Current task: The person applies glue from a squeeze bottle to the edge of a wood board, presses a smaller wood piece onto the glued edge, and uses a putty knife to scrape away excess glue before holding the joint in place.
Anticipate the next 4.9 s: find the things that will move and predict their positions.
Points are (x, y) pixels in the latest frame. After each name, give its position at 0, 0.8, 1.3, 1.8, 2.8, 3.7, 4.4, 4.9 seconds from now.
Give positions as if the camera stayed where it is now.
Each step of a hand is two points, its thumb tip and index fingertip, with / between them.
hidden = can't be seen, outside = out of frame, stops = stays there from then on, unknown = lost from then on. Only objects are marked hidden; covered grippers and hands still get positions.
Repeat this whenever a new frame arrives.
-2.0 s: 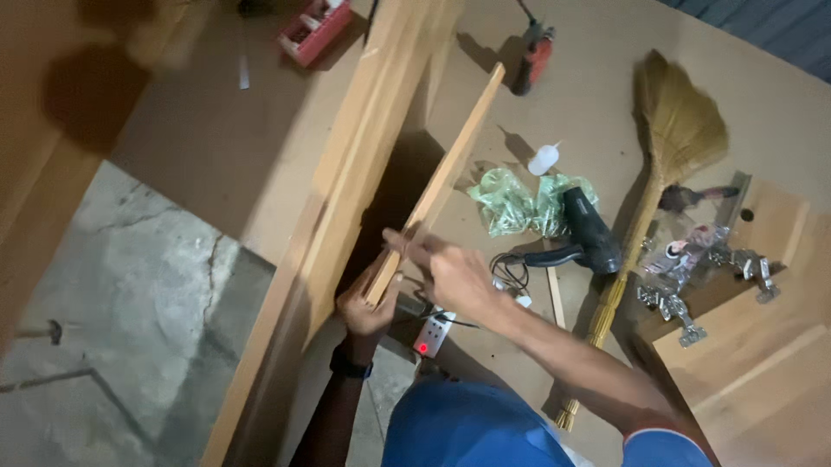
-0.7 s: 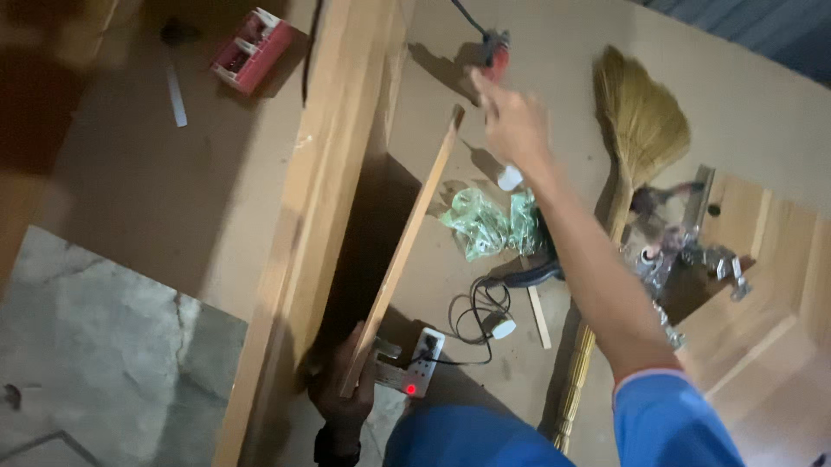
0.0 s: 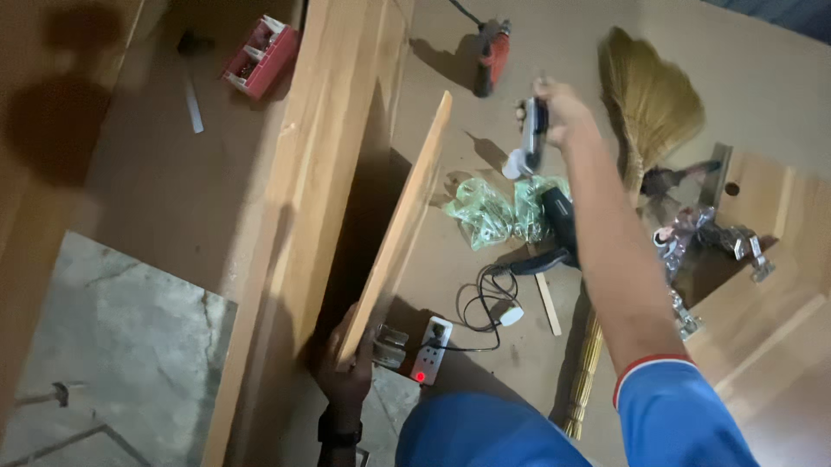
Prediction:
wooden cabinet door panel with hinges: (397, 230) (399, 235) (416, 221) (401, 220) (403, 215) (398, 229) stops
black and silver utility knife: (534, 132) (529, 191) (527, 221) (578, 326) (538, 315) (537, 346) stops
left hand: (369, 332)/(353, 310) (372, 333)/(354, 311) (395, 266)/(379, 218) (406, 108)/(415, 76) (401, 88)/(387, 96) (400, 177)/(391, 134) (400, 179)/(389, 136) (404, 176)/(398, 131)
right hand: (532, 94)/(534, 80) (481, 119)/(453, 76) (505, 202)/(513, 179) (551, 297)/(553, 278) (517, 310)/(528, 301) (390, 129)/(409, 96) (401, 97)/(400, 101) (421, 81)/(409, 99)

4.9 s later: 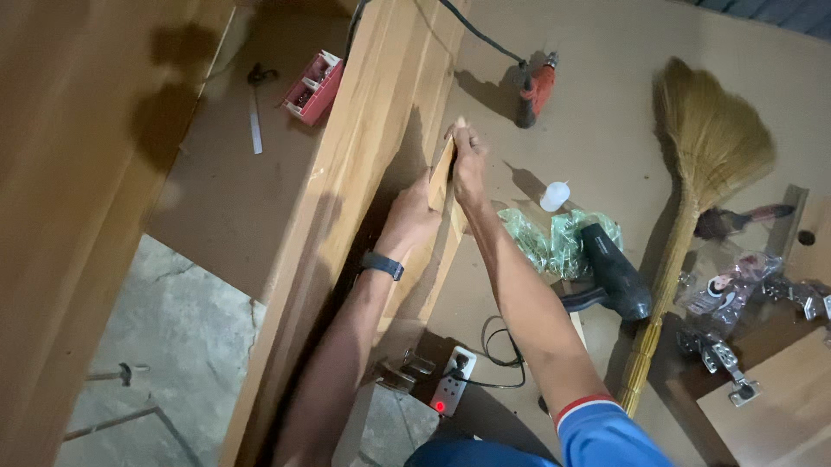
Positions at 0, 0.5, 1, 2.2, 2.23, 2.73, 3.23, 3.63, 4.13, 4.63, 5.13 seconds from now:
wooden cabinet door panel with hinges: (426, 259) (424, 256) (422, 256) (426, 257) (426, 257) (428, 263) (512, 285) (542, 310) (599, 265) (483, 286) (446, 255)
left hand: (438, 210)/(437, 166) (434, 208)/(432, 164) (429, 204)/(426, 161) (441, 205)/(436, 160) (440, 206)/(434, 162) (446, 199)/(428, 177) (516, 321)/(505, 281) (448, 294)/(441, 296) (580, 281)/(576, 233) (518, 246)/(501, 190) (492, 188)/(484, 161)
right hand: (462, 117)/(450, 134) (457, 116)/(447, 135) (434, 130)/(434, 128) (436, 126)/(449, 122) (439, 124)/(452, 122) (456, 111)/(446, 125) (538, 323)/(536, 295) (632, 344)/(616, 326) (590, 345)/(611, 305) (473, 286)/(474, 250) (445, 232)/(465, 200)

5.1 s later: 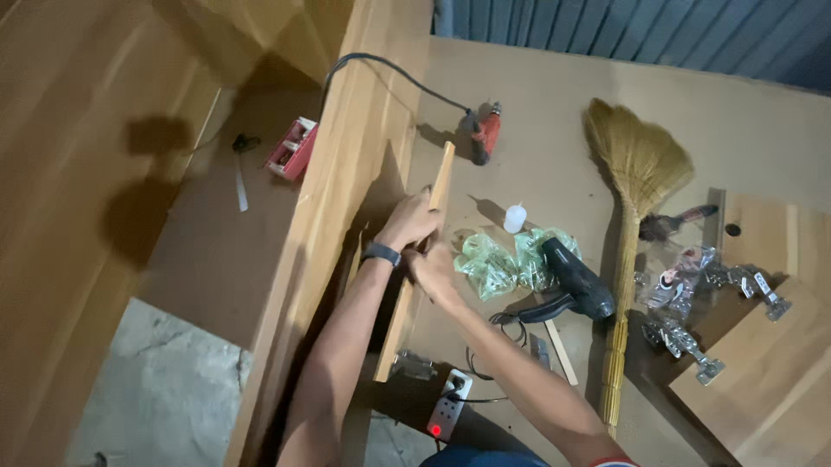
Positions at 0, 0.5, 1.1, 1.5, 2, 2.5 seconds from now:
wooden cabinet door panel with hinges: (410, 275) (409, 246) (417, 238) (422, 231) (421, 235) (416, 240)
left hand: (440, 213)/(433, 193) (439, 163)/(431, 144) (434, 158)/(431, 156) (435, 142)/(435, 149) (433, 158)/(439, 135) (427, 142)/(419, 137)
right hand: (406, 254)/(422, 227) (386, 244)/(421, 215) (382, 250)/(422, 210) (384, 248)/(424, 206) (392, 259)/(424, 207) (384, 249)/(416, 208)

